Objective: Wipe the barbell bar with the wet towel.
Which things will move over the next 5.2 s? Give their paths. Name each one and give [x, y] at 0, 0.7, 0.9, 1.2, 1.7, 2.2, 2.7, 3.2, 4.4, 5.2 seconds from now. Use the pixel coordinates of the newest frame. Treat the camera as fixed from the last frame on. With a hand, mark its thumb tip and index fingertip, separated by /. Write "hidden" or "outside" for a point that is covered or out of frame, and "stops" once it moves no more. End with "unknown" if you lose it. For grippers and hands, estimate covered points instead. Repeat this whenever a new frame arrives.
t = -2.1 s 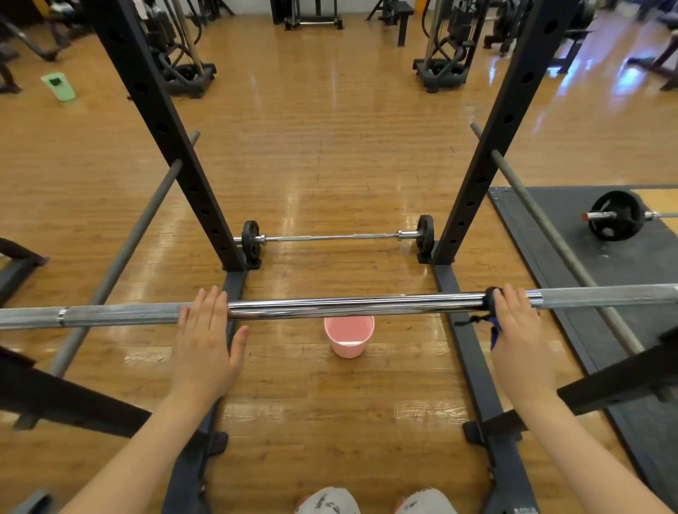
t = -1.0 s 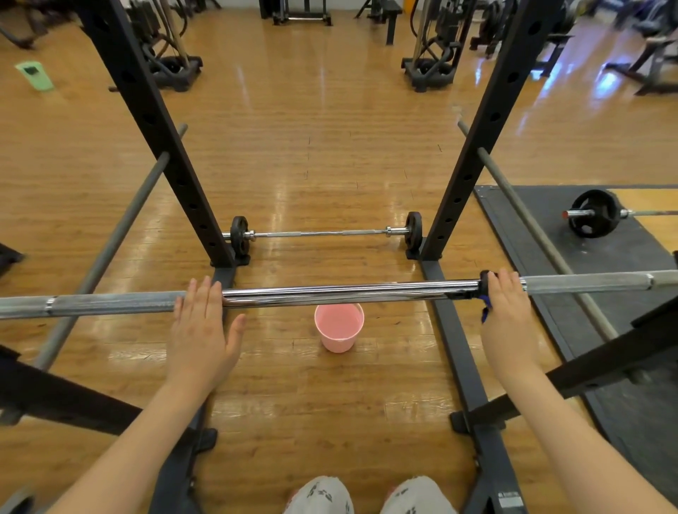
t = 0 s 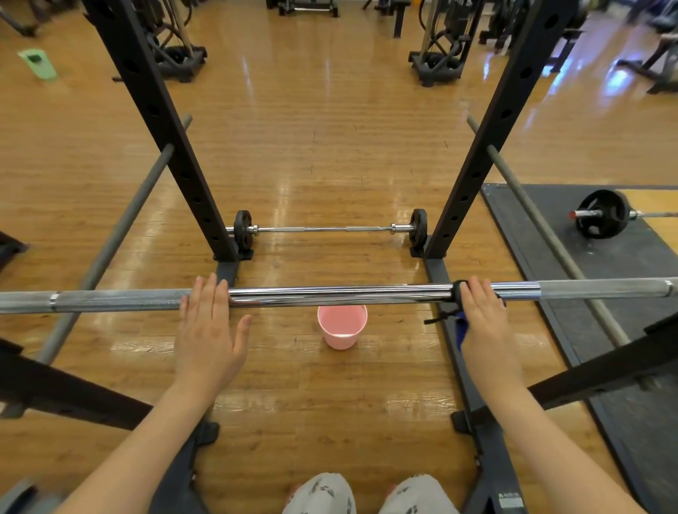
black and blue towel: [460, 304] [447, 304] [448, 299] [457, 297] [448, 309] [429, 294] [419, 309] [426, 293] [376, 310] [369, 312]
right hand: [473, 331]/[469, 284] [461, 327]/[455, 282] [459, 326]/[452, 281] [468, 325]/[462, 281] [459, 332]/[454, 285] [439, 318]/[433, 275] [435, 322]/[423, 280] [437, 314]/[427, 271] [391, 331]/[380, 285] [385, 326]/[375, 281]

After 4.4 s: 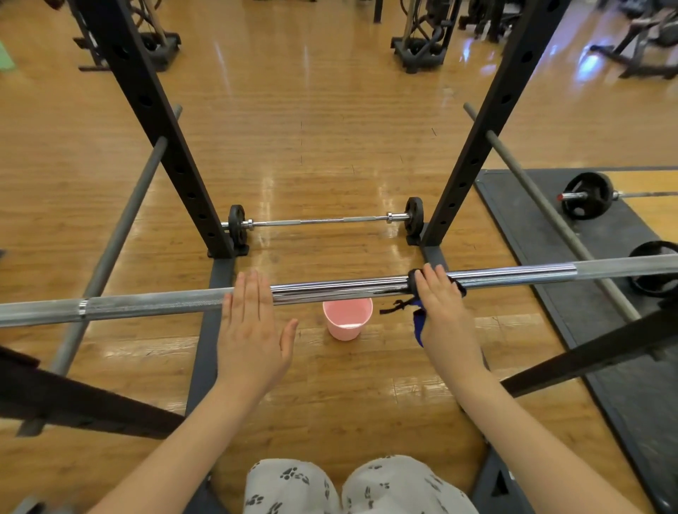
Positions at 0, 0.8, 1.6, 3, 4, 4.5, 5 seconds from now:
black and blue towel: [416, 299] [410, 301] [401, 295] [355, 290] [360, 287] [320, 295] [308, 302]
left hand: [291, 314]/[258, 281] [290, 315]/[259, 285] [284, 307]/[260, 265] [252, 319]/[221, 284] [259, 316]/[220, 280] [256, 321]/[219, 272] [250, 316]/[222, 278]
right hand: [432, 319]/[420, 273] [427, 314]/[415, 270] [416, 313]/[405, 268] [373, 316]/[359, 271] [375, 309]/[361, 270] [338, 310]/[324, 279] [330, 328]/[311, 284]

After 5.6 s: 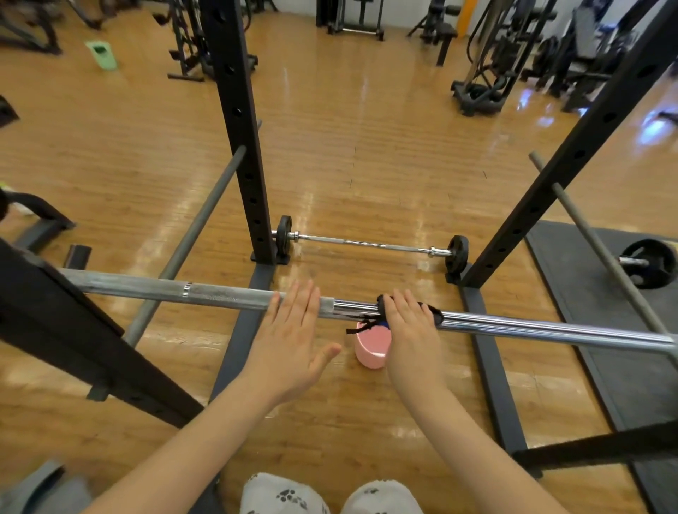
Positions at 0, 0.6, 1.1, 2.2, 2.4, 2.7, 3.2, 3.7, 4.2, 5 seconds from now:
black and blue towel: [383, 313] [342, 315] [362, 319] [376, 319] [464, 327] [440, 333] [483, 339] [481, 338] [506, 341] [563, 343]
left hand: [339, 341]/[314, 278] [342, 344]/[317, 278] [342, 349]/[314, 280] [344, 335]/[304, 293] [347, 332]/[305, 291] stops
right hand: [393, 344]/[386, 299] [357, 365]/[349, 310] [380, 361]/[375, 311] [395, 351]/[387, 303] [477, 361]/[471, 311] [454, 356]/[449, 308] [503, 359]/[497, 314] [499, 358]/[497, 309] [524, 356]/[524, 311] [574, 361]/[578, 318]

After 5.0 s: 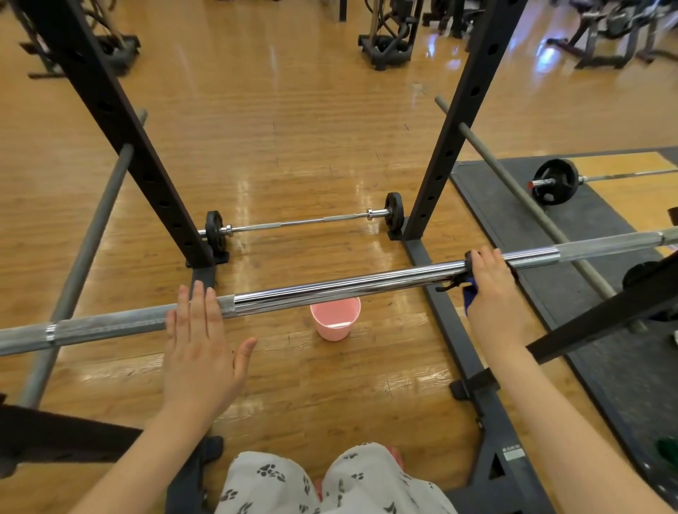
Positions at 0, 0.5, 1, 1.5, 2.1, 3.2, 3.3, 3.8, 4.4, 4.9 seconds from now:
black and blue towel: [470, 278] [391, 292] [297, 299] [303, 299] [304, 297] [246, 308] [260, 306] [294, 305] [336, 297] [377, 293]
left hand: [252, 323]/[204, 294] [253, 324]/[204, 295] [246, 322]/[209, 297] [248, 289]/[212, 308] [242, 280]/[219, 302] [234, 317]/[199, 306] [232, 316]/[197, 304] [231, 319]/[198, 300] [235, 325]/[200, 285] [237, 324]/[199, 283]
right hand: [482, 292]/[478, 252] [404, 316]/[393, 267] [318, 336]/[299, 288] [332, 332]/[306, 286] [327, 312]/[303, 268] [270, 327]/[253, 296] [288, 328]/[267, 291] [319, 324]/[300, 284] [350, 318]/[344, 279] [393, 319]/[386, 271]

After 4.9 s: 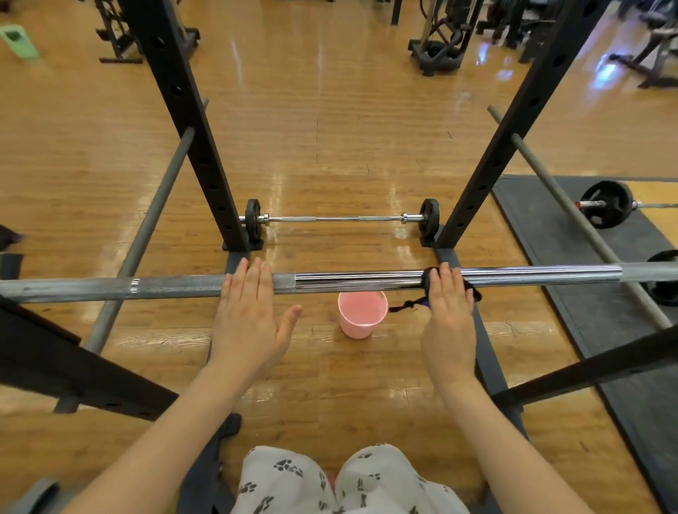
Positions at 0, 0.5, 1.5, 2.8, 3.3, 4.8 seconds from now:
black and blue towel: [428, 289] [437, 285] [439, 283] [493, 281] [503, 287] [493, 281]
left hand: [300, 299]/[264, 258] [309, 292]/[260, 253] [334, 293]/[275, 263] [333, 303]/[286, 269] [320, 308]/[297, 279] [319, 309]/[289, 275]
right hand: [441, 317]/[441, 269] [454, 312]/[449, 267] [461, 300]/[446, 269] [515, 297]/[504, 263] [511, 306]/[515, 265] [511, 302]/[500, 264]

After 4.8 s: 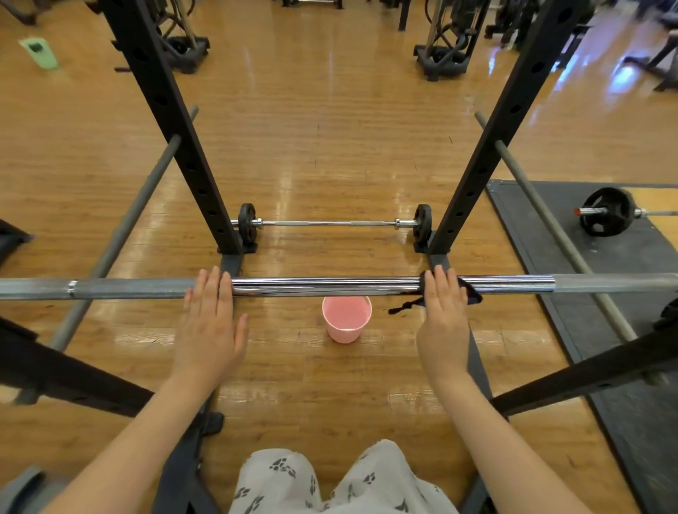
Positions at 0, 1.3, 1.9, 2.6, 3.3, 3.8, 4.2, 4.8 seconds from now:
black and blue towel: [424, 289] [286, 294] [269, 293] [266, 292] [252, 298] [275, 297] [278, 296] [356, 297]
left hand: [244, 313]/[222, 279] [215, 312]/[208, 279] [231, 276]/[211, 285] [221, 308]/[211, 280] [221, 298]/[210, 278] [226, 296]/[211, 277] [230, 301]/[211, 278] [235, 304]/[208, 275]
right hand: [440, 311]/[430, 273] [300, 321]/[285, 275] [288, 327]/[268, 281] [283, 324]/[267, 281] [273, 322]/[257, 278] [293, 316]/[282, 276] [294, 320]/[284, 276] [369, 313]/[362, 276]

